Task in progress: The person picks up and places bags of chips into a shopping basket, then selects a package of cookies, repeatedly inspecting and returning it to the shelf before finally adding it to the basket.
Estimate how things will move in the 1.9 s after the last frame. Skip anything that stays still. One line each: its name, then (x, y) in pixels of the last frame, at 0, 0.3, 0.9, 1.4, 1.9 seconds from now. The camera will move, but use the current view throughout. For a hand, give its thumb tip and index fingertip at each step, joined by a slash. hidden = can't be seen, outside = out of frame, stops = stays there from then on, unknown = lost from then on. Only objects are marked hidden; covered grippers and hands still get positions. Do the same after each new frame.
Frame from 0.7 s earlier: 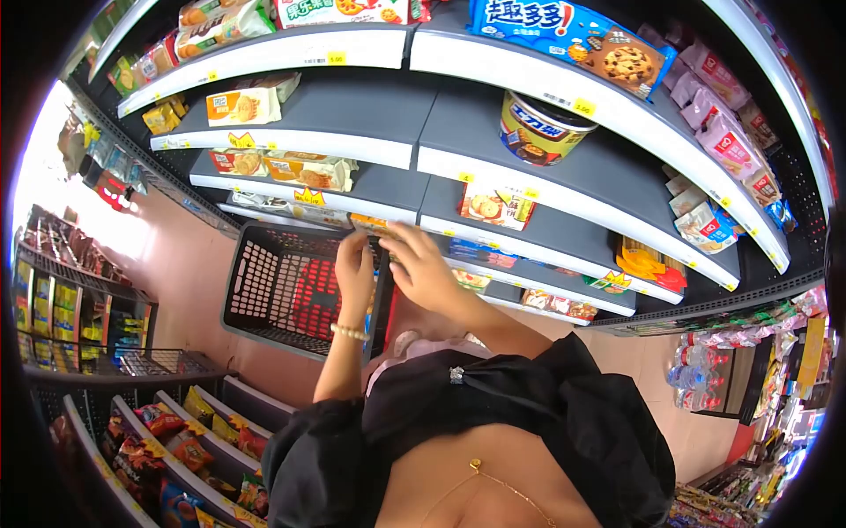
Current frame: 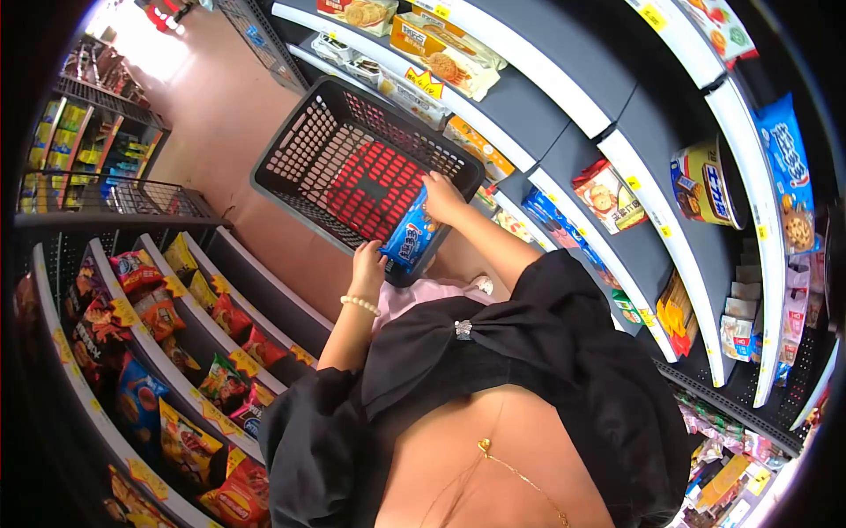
blue chocolate chip cookie package: (411, 231) (414, 225) (420, 225) (430, 190) (726, 192)
left hand: (385, 253)/(380, 241) (396, 239)/(403, 241) (391, 275)/(399, 260) (389, 219)/(372, 202) (649, 169)/(660, 93)
right hand: (428, 197)/(424, 178) (429, 202)/(432, 187) (428, 210)/(428, 185) (465, 204)/(479, 167) (710, 271)/(748, 255)

